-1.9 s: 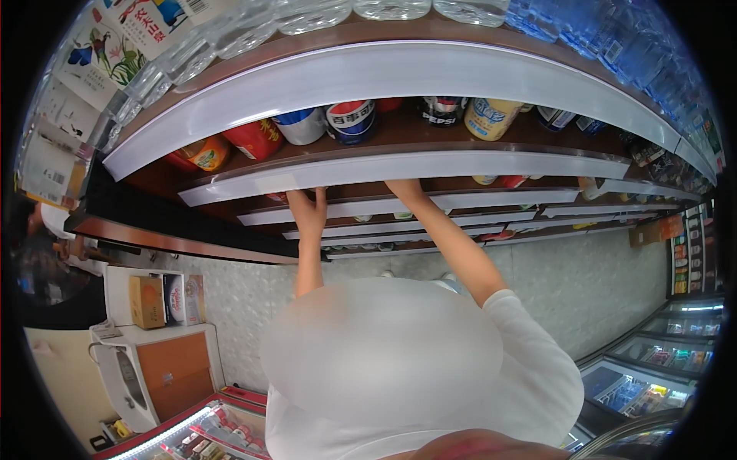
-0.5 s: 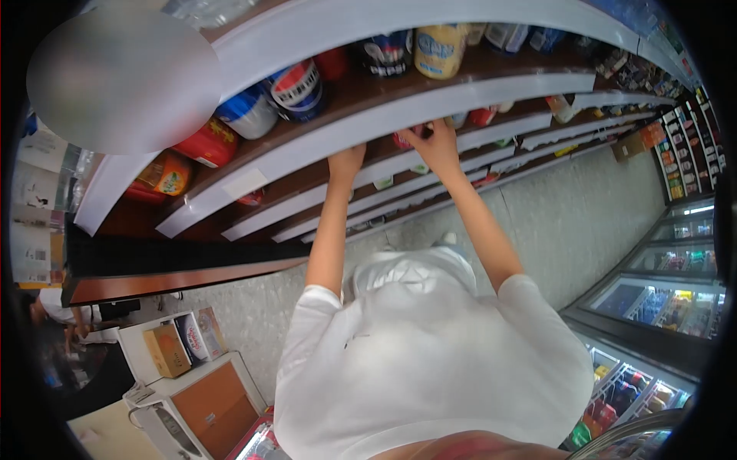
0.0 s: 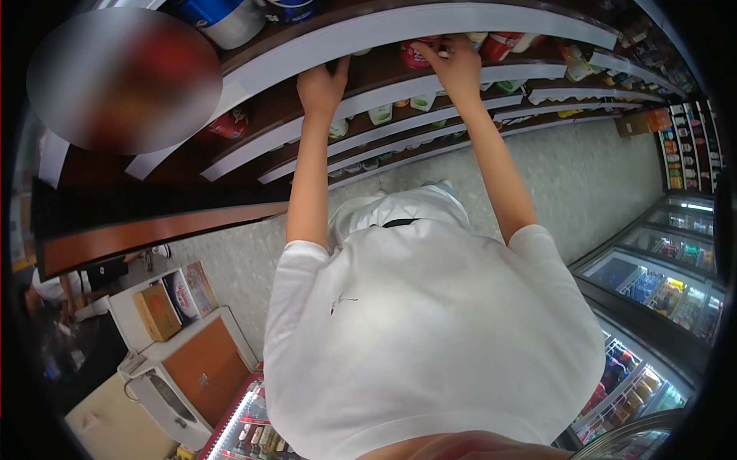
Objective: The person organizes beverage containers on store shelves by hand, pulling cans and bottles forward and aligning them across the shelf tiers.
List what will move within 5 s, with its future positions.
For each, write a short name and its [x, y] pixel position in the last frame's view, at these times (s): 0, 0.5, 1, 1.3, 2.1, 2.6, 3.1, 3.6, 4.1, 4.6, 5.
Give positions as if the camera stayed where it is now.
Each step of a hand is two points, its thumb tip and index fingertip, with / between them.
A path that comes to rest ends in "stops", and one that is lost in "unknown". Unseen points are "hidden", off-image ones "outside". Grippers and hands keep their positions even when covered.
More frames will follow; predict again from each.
dark red drink can: [228, 124] [218, 135] [219, 127] [255, 96] hidden hidden hidden hidden hidden hidden hidden
slim red cola can: hidden hidden hidden [327, 62] [283, 79] [280, 82] hidden hidden hidden hidden hidden
slim red cola can: hidden hidden hidden hidden hidden hidden hidden [265, 106] [295, 93] hidden hidden
white bottle with green and black label: [360, 52] [360, 52] [360, 52] [360, 52] [360, 52] [360, 52] [360, 52] [362, 49] [355, 60] [381, 64] [372, 65]
left hand: [347, 55]/[331, 51] [239, 111]/[203, 129] [244, 108]/[209, 121] [283, 83]/[242, 83] [242, 111]/[237, 106] [247, 77]/[233, 78] [253, 62]/[242, 61] [267, 96]/[231, 98] [293, 84]/[260, 77] [342, 45]/[339, 39] [325, 73]/[319, 69]
right hand: [411, 47]/[438, 32] [348, 72]/[364, 56] [291, 58]/[302, 39] [327, 79]/[341, 57] [284, 91]/[293, 67] [305, 101]/[319, 94] [388, 87]/[396, 85] [342, 49]/[350, 35] [352, 50]/[359, 36] [387, 66]/[397, 44] [379, 68]/[392, 53]

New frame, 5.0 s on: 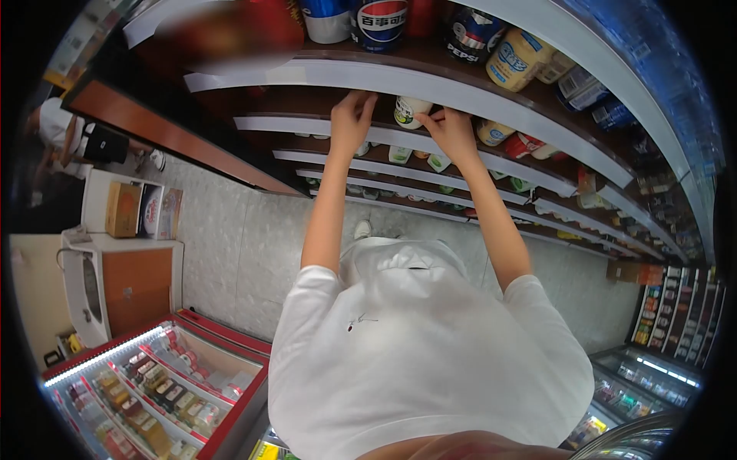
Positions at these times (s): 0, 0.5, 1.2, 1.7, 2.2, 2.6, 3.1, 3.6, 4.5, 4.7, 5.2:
slim red cola can: hidden hidden hidden [315, 95] [355, 104] [398, 120] [425, 115] [407, 104] stops
white bottle with green and black label: [411, 112] [367, 96] [362, 95] [362, 95] [362, 95] [362, 95] [362, 95] [362, 95] [302, 79] hidden hidden
dark red drink can: hidden hidden hidden hidden hidden hidden hidden hidden [270, 87] [279, 88] [302, 93]
left hand: [372, 98]/[371, 92] [300, 161]/[299, 156] [264, 77]/[246, 66] [317, 93]/[306, 74] [343, 117]/[335, 82] [328, 104]/[324, 88] [297, 77]/[284, 61] [308, 59]/[295, 47] [269, 91]/[245, 60] unknown
right hand: [415, 116]/[432, 110] [371, 105]/[386, 97] [349, 118]/[350, 109] [336, 129]/[340, 124] [330, 119]/[365, 97] [382, 124]/[414, 117] [403, 104]/[438, 108] [374, 108]/[395, 101] [293, 91]/[317, 72] [285, 80]/[300, 68] [321, 109]/[325, 101]

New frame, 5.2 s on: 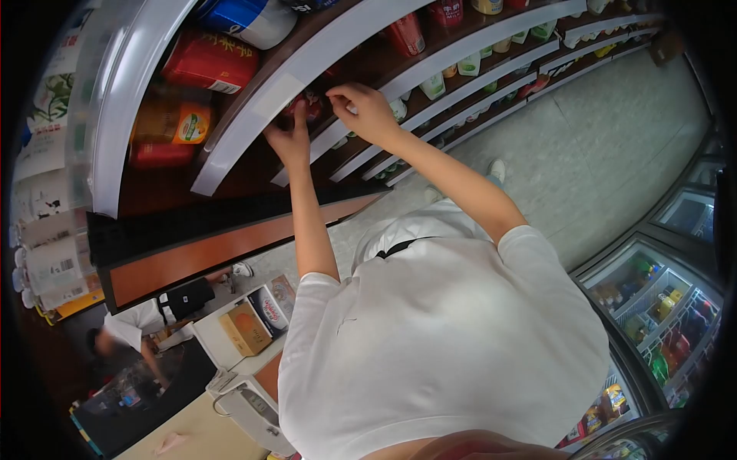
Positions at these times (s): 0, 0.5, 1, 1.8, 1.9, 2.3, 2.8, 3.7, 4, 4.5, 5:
left hand: [304, 102]/[266, 97] [298, 81]/[283, 78] [255, 118]/[239, 120] [276, 146]/[245, 139] [280, 148]/[248, 138] [282, 148]/[245, 140] [282, 148]/[241, 143] [346, 70]/[324, 64] [356, 57]/[312, 59] [520, 141]/[512, 124] [473, 175]/[458, 169]
right hand: [335, 103]/[331, 94] [359, 107]/[354, 100] [351, 96]/[346, 86] [320, 79]/[328, 56] [319, 92]/[325, 67] [287, 127]/[282, 101] [270, 114]/[265, 104] [426, 178]/[425, 171] [470, 169]/[469, 166] [576, 214]/[577, 217] [588, 198]/[586, 201]

